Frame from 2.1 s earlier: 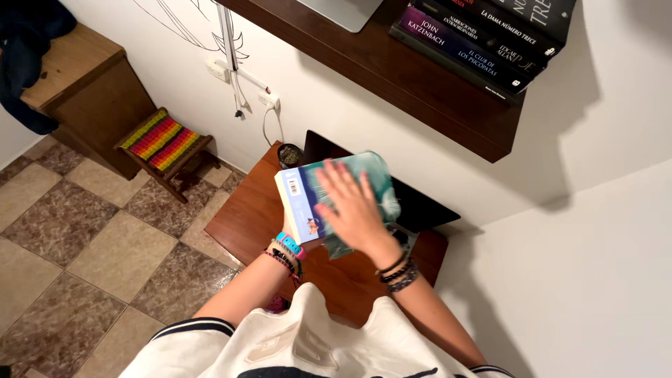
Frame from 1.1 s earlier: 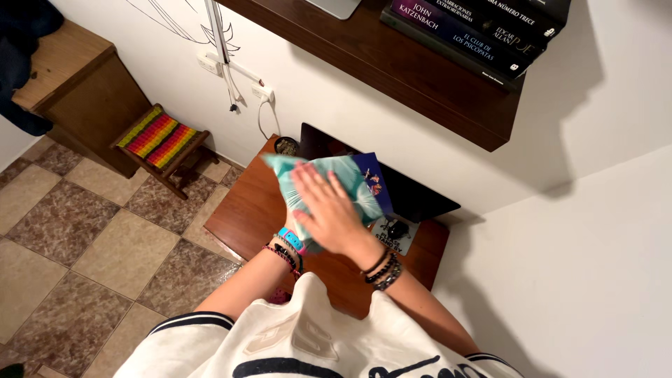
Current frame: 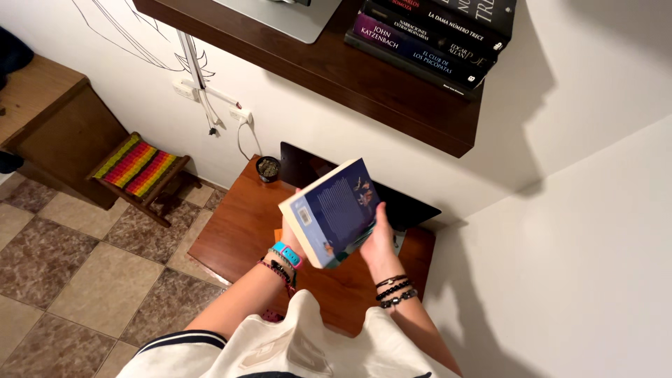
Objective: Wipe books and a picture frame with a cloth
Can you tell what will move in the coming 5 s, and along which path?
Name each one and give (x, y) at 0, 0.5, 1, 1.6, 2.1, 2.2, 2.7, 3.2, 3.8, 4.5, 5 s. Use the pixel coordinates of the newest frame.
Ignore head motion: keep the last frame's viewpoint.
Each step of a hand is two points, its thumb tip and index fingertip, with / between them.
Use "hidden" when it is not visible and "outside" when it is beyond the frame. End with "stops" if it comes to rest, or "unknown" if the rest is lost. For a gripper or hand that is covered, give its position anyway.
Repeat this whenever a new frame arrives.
blue and cream paperback book: (331, 212) (343, 226) (316, 199) (331, 197) (315, 179) (312, 176) (275, 186) (280, 192) (285, 198) (288, 189) (295, 188)
teal leaf-patterned cloth: (352, 248) (361, 178) (344, 268) (352, 255) (359, 216) (355, 204) (313, 190) (315, 208) (323, 204) (320, 199) (381, 241)
left hand: (313, 193)/(331, 206) (349, 221)/(327, 208) (318, 192)/(295, 189) (333, 189)/(310, 181) (315, 172)/(311, 183) (310, 168)/(323, 190) (298, 160)/(319, 136) (304, 185)/(267, 159) (315, 181)/(295, 147) (275, 206)/(274, 174) (263, 173)/(277, 150)
right hand: (384, 197)/(365, 201) (376, 185)/(371, 179) (352, 214)/(342, 231) (362, 185)/(359, 180) (342, 207)/(354, 189) (336, 211)/(350, 191) (306, 237)/(304, 197) (260, 215)/(256, 176) (279, 190)/(279, 154) (312, 229)/(298, 202) (391, 214)/(382, 182)

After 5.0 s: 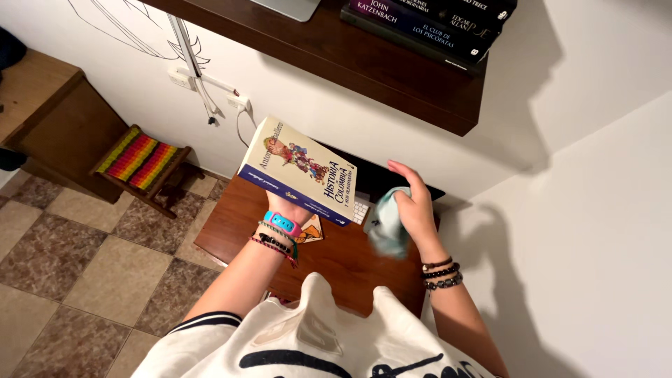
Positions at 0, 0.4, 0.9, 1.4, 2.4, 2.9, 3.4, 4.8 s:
blue and cream paperback book: (299, 172) (306, 136) (384, 109) (399, 72) outside outside outside outside
teal leaf-patterned cloth: (388, 223) (342, 234) (355, 201) (422, 175) (451, 93) (451, 89) (452, 94) (460, 78)
left hand: (266, 158)/(279, 134) (279, 121)/(299, 108) (341, 126)/(287, 67) (360, 66)/(346, 46) outside outside outside outside
right hand: (397, 195)/(388, 163) (298, 212)/(323, 147) (388, 137)/(411, 120) (437, 113)/(475, 73) outside outside outside outside

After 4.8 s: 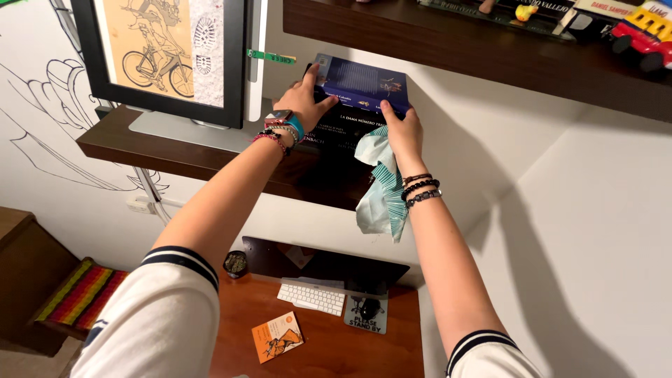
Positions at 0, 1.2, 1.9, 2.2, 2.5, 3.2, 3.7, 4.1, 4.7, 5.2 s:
blue and cream paperback book: (362, 86) (363, 115) stops
teal leaf-patterned cloth: (380, 183) (306, 326) (248, 375) (274, 376) (277, 366) (271, 344) (264, 331) (269, 336) (277, 340) (279, 344)
small orange and cream book: (277, 336) (277, 336) (277, 336) (277, 336) (277, 336) (277, 336) (277, 336) (277, 336) (277, 336) (252, 342)
left hand: (335, 93)/(314, 60) (289, 304)/(285, 306) (288, 357)/(284, 353) (274, 365)/(271, 360) (284, 373)/(283, 371) outside/(310, 375) (270, 377)/(262, 364) outside/(284, 371) (281, 368)/(271, 361) (277, 375)/(260, 373)
right hand: (386, 100)/(396, 105) (302, 297)/(317, 262) (287, 368)/(283, 355) outside/(286, 376) (294, 351)/(285, 348) (294, 325)/(293, 323) (288, 356)/(292, 343) (287, 353)/(299, 339) (286, 355)/(303, 338) (286, 350)/(303, 346)

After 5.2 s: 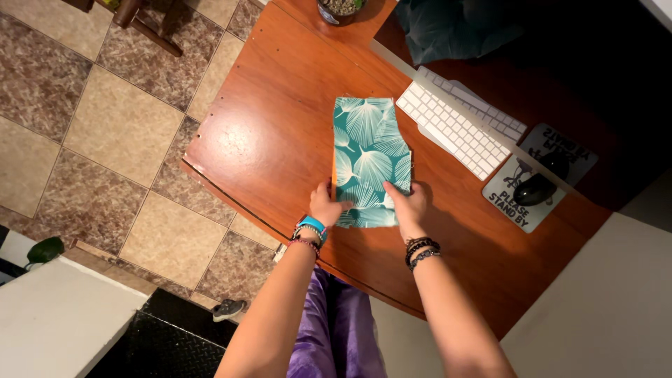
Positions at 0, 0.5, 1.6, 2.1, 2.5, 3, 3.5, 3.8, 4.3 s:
teal leaf-patterned cloth: (371, 161) (370, 201) hidden hidden hidden hidden hidden hidden hidden
small orange and cream book: (336, 173) (372, 262) hidden hidden hidden hidden hidden hidden hidden
left hand: (354, 203)/(329, 180) (354, 218)/(342, 217) unknown
right hand: (381, 184)/(407, 183) (382, 210)/(402, 195) unknown

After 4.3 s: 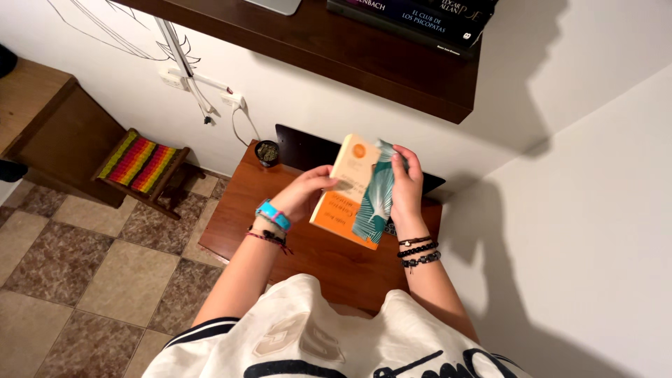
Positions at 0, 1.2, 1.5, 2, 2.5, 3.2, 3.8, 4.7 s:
teal leaf-patterned cloth: (378, 194) (357, 206) (374, 186) (360, 203) (356, 170) (356, 157) (347, 182) (376, 210)
small orange and cream book: (351, 191) (327, 158) (347, 180) (328, 159) (307, 150) (316, 156) (284, 158) (328, 119)
left hand: (338, 180)/(347, 170) (314, 142)/(313, 138) (340, 160)/(339, 151) (314, 142)/(310, 136) (302, 143)/(329, 153) (276, 133)/(312, 135) (253, 134)/(296, 124) (305, 112)/(334, 111)
right hand: (396, 153)/(397, 143) (368, 170)/(359, 171) (377, 147)/(378, 148) (357, 182)/(358, 171) (339, 197)/(351, 196) (331, 168)/(337, 155) (365, 182)/(365, 182) (352, 182)/(361, 146)

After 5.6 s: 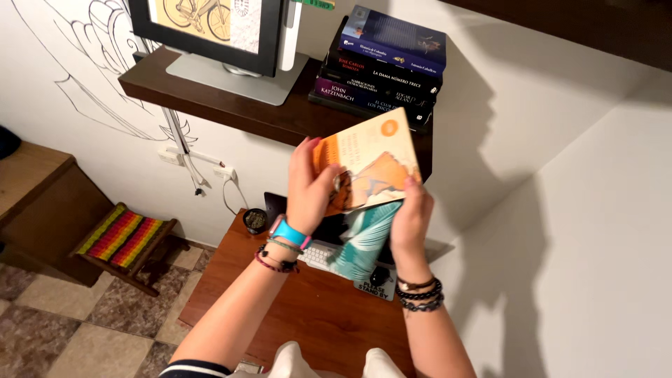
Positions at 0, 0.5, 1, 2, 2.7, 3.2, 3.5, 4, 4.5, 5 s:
teal leaf-patterned cloth: (365, 239) (404, 198) (409, 147) (410, 128) (391, 149) (289, 161) (258, 197) (282, 236) (321, 213) (370, 171)
small orange and cream book: (363, 163) (384, 109) (406, 43) (403, 27) stops
left hand: (341, 165)/(320, 136) (350, 118)/(330, 85) (386, 74)/(355, 8) (380, 38)/(357, 18) (368, 136)/(370, 133) (281, 149)/(281, 152) (259, 175)/(264, 177) (292, 184)/(290, 192) (339, 160)/(333, 158) (338, 141)/(345, 116)
right hand: (399, 168)/(384, 170) (423, 127)/(431, 113) (427, 80)/(442, 62) (437, 51)/(438, 49) (381, 118)/(402, 88) (297, 149)/(296, 116) (275, 179)/(269, 154) (296, 201)/(305, 189) (340, 211)/(345, 199) (434, 146)/(447, 136)

